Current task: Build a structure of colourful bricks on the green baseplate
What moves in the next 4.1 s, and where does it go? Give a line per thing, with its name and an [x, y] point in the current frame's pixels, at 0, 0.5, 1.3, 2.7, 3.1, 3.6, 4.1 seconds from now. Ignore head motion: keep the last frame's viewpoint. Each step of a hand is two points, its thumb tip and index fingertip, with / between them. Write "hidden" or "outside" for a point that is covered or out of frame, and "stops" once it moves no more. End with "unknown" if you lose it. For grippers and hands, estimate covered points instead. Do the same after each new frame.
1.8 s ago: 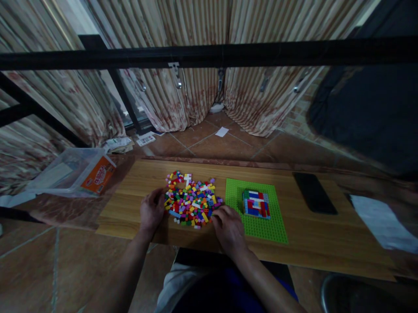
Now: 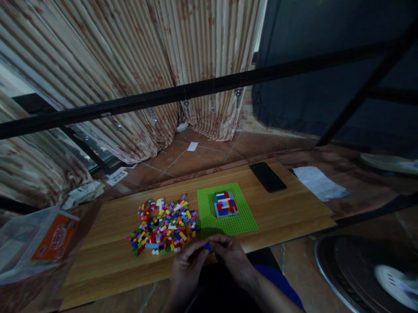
blue brick: [208, 247] [188, 233] hidden hidden [189, 236] stops
small lime green brick: hidden [244, 211] [235, 201] [233, 200] [232, 199] hidden hidden
left hand: [206, 249]/[208, 243] [188, 238]/[189, 230] [188, 240]/[191, 232] stops
right hand: [208, 243]/[206, 243] [245, 212]/[245, 210] [235, 202]/[236, 201] [233, 198]/[235, 201] [232, 198]/[234, 202] [230, 210]/[228, 211] [197, 235]/[191, 231]

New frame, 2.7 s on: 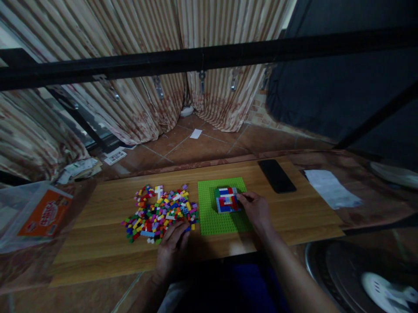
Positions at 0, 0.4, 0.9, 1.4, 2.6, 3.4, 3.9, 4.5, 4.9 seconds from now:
blue brick: hidden [187, 228] [187, 229] [187, 230] [216, 226] hidden hidden [195, 231] [195, 231]
right hand: [238, 194]/[238, 197] [236, 194]/[237, 198] [235, 207]/[231, 208] [196, 229]/[190, 225] [219, 227]/[216, 225] [200, 229]/[193, 228] [192, 212]/[187, 205] [191, 211]/[189, 209] [190, 210]/[189, 209]

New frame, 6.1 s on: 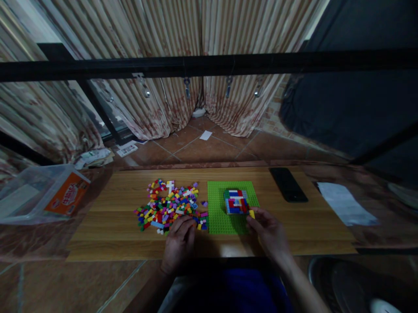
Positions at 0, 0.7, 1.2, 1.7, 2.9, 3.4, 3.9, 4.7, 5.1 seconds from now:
yellow brick: [251, 214] [241, 202] [238, 202] hidden hidden [241, 204] stops
left hand: [193, 226]/[197, 222] [193, 226]/[197, 222] [193, 227]/[197, 223] [194, 227]/[197, 223] [193, 227]/[197, 222] [193, 226]/[197, 223] [189, 228]/[196, 222] [187, 229]/[194, 222] [194, 238]/[199, 240]
right hand: [248, 215]/[250, 209] [243, 202]/[244, 207] [239, 200]/[240, 204] [238, 201]/[238, 205] [240, 200]/[244, 199] [250, 202]/[251, 200] [226, 223]/[221, 221] [200, 229]/[196, 228] [202, 223]/[196, 223]

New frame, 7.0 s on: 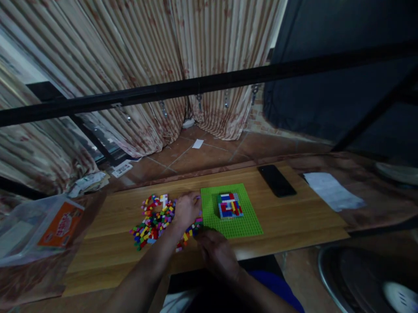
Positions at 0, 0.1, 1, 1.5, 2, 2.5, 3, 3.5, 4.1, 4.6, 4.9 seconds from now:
small light purple brick: [198, 199] [212, 202] [230, 203] [230, 203] [229, 205] [229, 203] [229, 202] [229, 201] [229, 199] [227, 202] [227, 201]
left hand: [199, 199]/[201, 199] [212, 203]/[215, 201] [231, 207]/[235, 211] [231, 209]/[235, 210] [227, 211]/[233, 213] [230, 206]/[234, 209] [230, 206]/[233, 207] [229, 205]/[232, 202] [228, 204]/[230, 199] [223, 207]/[226, 198] [223, 207]/[228, 203]
right hand: [202, 244]/[194, 241] [203, 244]/[195, 243] [204, 248]/[199, 248] [203, 248]/[197, 247] [204, 249]/[198, 248] [203, 248]/[198, 247] [204, 248]/[198, 246] [218, 246]/[206, 245] [234, 203]/[228, 202] [232, 204]/[230, 206] [233, 204]/[229, 206]

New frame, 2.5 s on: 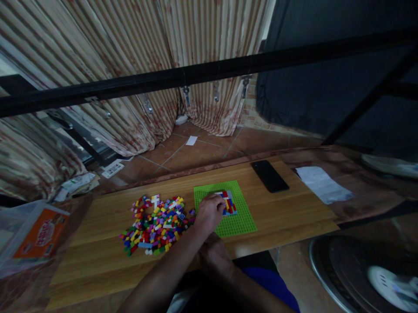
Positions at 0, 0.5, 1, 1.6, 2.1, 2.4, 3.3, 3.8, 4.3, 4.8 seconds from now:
left hand: [224, 205]/[228, 208] [224, 204]/[227, 205] [222, 204]/[226, 200] [221, 203]/[224, 197] [216, 207]/[219, 197] [216, 207]/[221, 202] [220, 211]/[225, 206] [211, 213]/[219, 201] [106, 237]/[104, 232] [115, 218]/[117, 213]
right hand: [197, 249]/[192, 248] [198, 249]/[191, 247] [211, 248]/[199, 247] [227, 202]/[222, 200] [226, 202]/[223, 205] [226, 202]/[223, 205] [227, 199]/[223, 199] [227, 197]/[224, 198] [231, 229]/[228, 229] [203, 239]/[198, 240]

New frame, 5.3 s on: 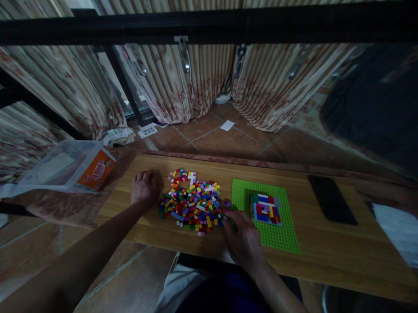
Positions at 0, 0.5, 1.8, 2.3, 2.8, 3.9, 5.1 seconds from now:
right hand: [227, 221]/[222, 214] [210, 214]/[209, 214] [266, 208]/[264, 206] [267, 210]/[263, 210] [266, 212]/[262, 210] [268, 215]/[262, 214] [270, 214]/[261, 211]

